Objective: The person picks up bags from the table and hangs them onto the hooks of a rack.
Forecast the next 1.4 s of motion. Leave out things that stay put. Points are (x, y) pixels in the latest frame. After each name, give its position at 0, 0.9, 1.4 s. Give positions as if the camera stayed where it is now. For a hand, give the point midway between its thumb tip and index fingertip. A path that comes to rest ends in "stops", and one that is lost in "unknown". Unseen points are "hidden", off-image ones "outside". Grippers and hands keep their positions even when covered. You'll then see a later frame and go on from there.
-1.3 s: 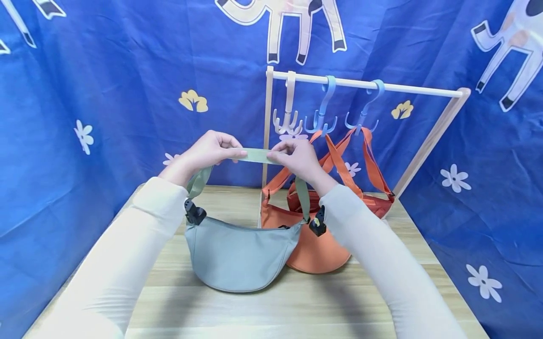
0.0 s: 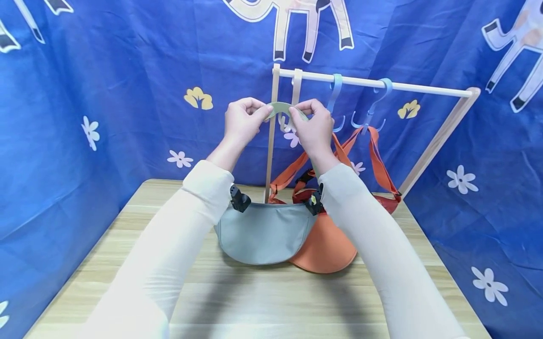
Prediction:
left hand: (255, 107) (259, 120) (257, 129)
right hand: (279, 107) (280, 122) (283, 130)

